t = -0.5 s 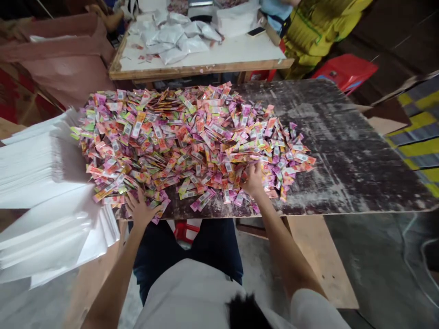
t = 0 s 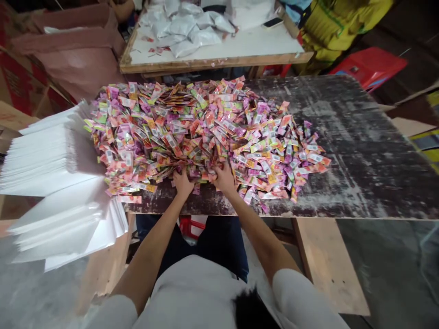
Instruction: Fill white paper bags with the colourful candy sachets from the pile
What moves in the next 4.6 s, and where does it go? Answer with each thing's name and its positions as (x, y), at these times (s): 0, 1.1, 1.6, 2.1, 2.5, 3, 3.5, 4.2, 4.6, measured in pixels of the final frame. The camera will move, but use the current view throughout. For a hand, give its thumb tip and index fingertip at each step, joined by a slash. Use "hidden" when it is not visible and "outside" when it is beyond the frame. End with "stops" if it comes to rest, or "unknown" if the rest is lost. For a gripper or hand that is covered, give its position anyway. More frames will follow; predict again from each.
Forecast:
bunch of colourful candy sachets: hidden hidden hidden hidden (184, 196) (183, 191) (182, 194) (183, 202) (233, 186)
left hand: (196, 180)/(186, 167) (169, 198)/(168, 182) (169, 193)/(166, 186) (169, 197)/(165, 195) (168, 193)/(167, 195) (178, 188)/(174, 190) (177, 190)/(174, 194) (176, 211)/(182, 207) (162, 193)/(161, 186)
right hand: (215, 176)/(214, 168) (213, 191)/(210, 176) (211, 195)/(207, 185) (188, 199)/(175, 193) (190, 194)/(186, 186) (186, 187)/(191, 181) (188, 187)/(190, 184) (187, 191)/(188, 188) (227, 190)/(227, 181)

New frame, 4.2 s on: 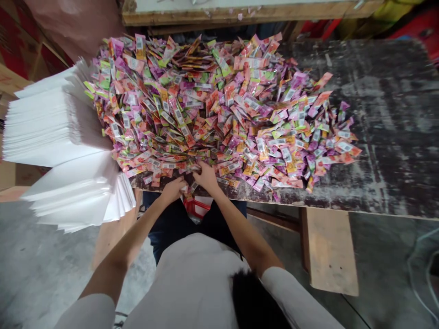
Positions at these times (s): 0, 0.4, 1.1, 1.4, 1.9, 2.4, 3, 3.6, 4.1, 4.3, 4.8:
bunch of colourful candy sachets: (190, 183) (246, 170) (223, 179) (246, 175) (225, 166) (219, 180) (245, 174) (253, 167) (222, 182) (215, 179) (245, 168)
left hand: (183, 190)/(189, 187) (169, 172)/(167, 165) (195, 181)/(191, 176) (179, 175)/(178, 173) (182, 165)/(180, 166) (194, 180)/(198, 173) (171, 175)/(173, 167) (168, 170)/(166, 165) (182, 181)/(182, 176) (185, 184)/(186, 178) (207, 163)/(199, 156)
right hand: (195, 172)/(196, 169) (238, 173)/(240, 164) (225, 184)/(222, 177) (244, 177)/(240, 171) (234, 168)/(229, 163) (225, 185)/(223, 181) (239, 181)/(237, 171) (242, 169)/(241, 164) (229, 186)/(225, 178) (226, 186)/(223, 179) (233, 168)/(240, 168)

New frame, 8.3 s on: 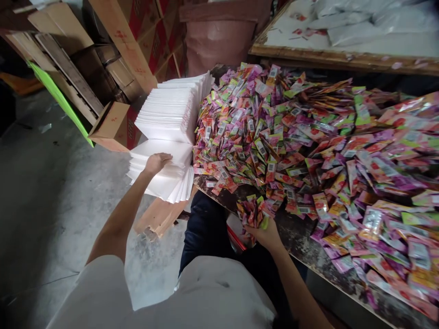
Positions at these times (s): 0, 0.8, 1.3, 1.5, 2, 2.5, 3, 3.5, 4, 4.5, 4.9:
white paper bag: (162, 155) (165, 154) (191, 159) (228, 199) (224, 193) (224, 192) (222, 191) (235, 176) (250, 168) (246, 169) (240, 168)
white paper bag: hidden hidden (195, 164) hidden (301, 212) (312, 217) (312, 217) (312, 217) (312, 217) (269, 195) (265, 194)
bunch of colourful candy sachets: (252, 213) (277, 226) (286, 226) (305, 230) (303, 231) (251, 215) (252, 200) (255, 204) (257, 205) (250, 198) hidden
left hand: (170, 160)/(172, 157) (171, 155)/(170, 157) (187, 136)/(187, 135) (257, 177)/(257, 178) (251, 214)/(248, 199) (243, 194)/(244, 193) (245, 197)/(248, 193) (266, 215)/(273, 210) (251, 208)/(248, 202) (260, 202)/(255, 198) (250, 206)/(249, 206)
right hand: (245, 223)/(250, 216) (263, 233)/(271, 229) (273, 230)/(282, 228) (285, 232)/(296, 230) (289, 233)/(298, 232) (258, 217)/(254, 203) (252, 210)/(255, 196) (256, 209)/(254, 204) (255, 210)/(256, 203) (254, 205)/(255, 206) (254, 205)/(256, 203)

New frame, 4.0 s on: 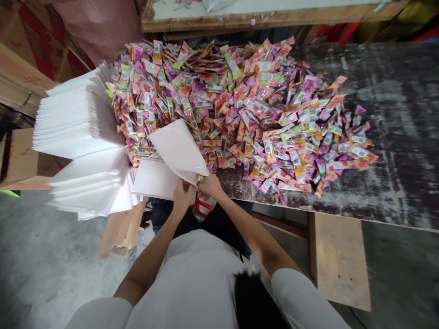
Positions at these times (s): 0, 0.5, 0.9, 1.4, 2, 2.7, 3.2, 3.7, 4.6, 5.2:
white paper bag: (180, 151) (176, 153) (172, 154) (178, 156) (173, 164) (176, 170) (177, 183) (180, 207) (170, 193) (189, 168)
white paper bag: (158, 179) (150, 175) (152, 175) (143, 174) (139, 171) (149, 177) stops
bunch of colourful candy sachets: (200, 178) (192, 175) hidden hidden hidden (182, 204) (183, 223) (179, 249) (172, 175) hidden
left hand: (192, 184)/(188, 180) (197, 176)/(192, 174) (191, 183)/(190, 183) (191, 187)/(193, 190) (193, 191)/(190, 183) (185, 191)/(185, 189) (178, 204)/(177, 199) (169, 243)/(167, 252) (148, 177)/(134, 195) (175, 199)/(176, 204)

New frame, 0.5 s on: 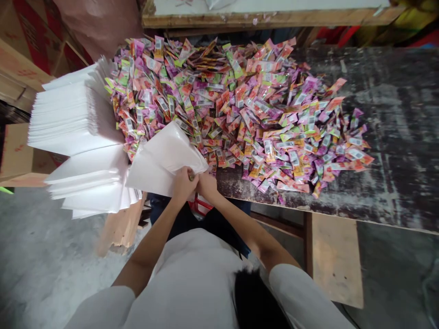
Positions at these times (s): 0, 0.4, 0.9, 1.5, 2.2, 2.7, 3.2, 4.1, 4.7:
white paper bag: (177, 152) (172, 153) (178, 155) (174, 163) (177, 169) (178, 182) (180, 206) (174, 190) (190, 167)
white paper bag: (152, 174) (155, 173) (144, 172) (141, 169) (151, 175) stops
bunch of colourful candy sachets: (192, 175) hidden hidden hidden (182, 203) (183, 222) (179, 249) (176, 174) hidden
left hand: (197, 175)/(193, 174) (191, 182)/(191, 182) (191, 186)/(193, 189) (194, 190)/(190, 183) (186, 191)/(186, 188) (178, 203)/(177, 198) (168, 243)/(167, 252) (151, 175)/(136, 193) (176, 198)/(177, 203)

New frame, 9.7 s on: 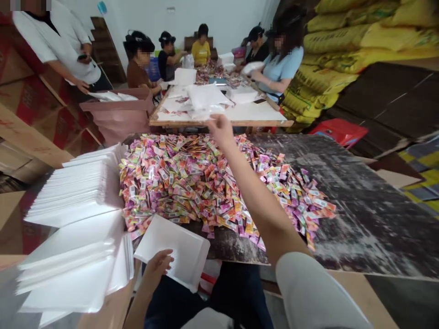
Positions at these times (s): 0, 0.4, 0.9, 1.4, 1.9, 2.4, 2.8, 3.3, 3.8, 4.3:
white paper bag: (173, 252) (174, 247) (173, 243) stops
handful of colourful candy sachets: hidden hidden hidden (233, 238) (253, 219) (255, 238) (260, 235) (271, 243) (271, 240) (286, 236)
handful of colourful candy sachets: hidden hidden hidden (217, 223) (224, 210) (224, 224) (225, 228) (229, 230) (232, 235) hidden
left hand: (172, 254)/(172, 251) (183, 262)/(181, 257) (216, 226)/(217, 229) (222, 230)/(216, 225) (227, 218)/(220, 208) (232, 229)/(230, 225) (241, 234)/(235, 234) (245, 235)/(239, 233) (243, 237)/(241, 231) unknown
right hand: (203, 119)/(202, 121) (240, 224)/(238, 224) (228, 233)/(226, 228) (239, 237)/(233, 236) (249, 226)/(253, 217) (249, 236)/(254, 232) (252, 236)/(256, 233) (267, 245)/(272, 244) (267, 237)/(264, 241) (276, 231)/(277, 227)

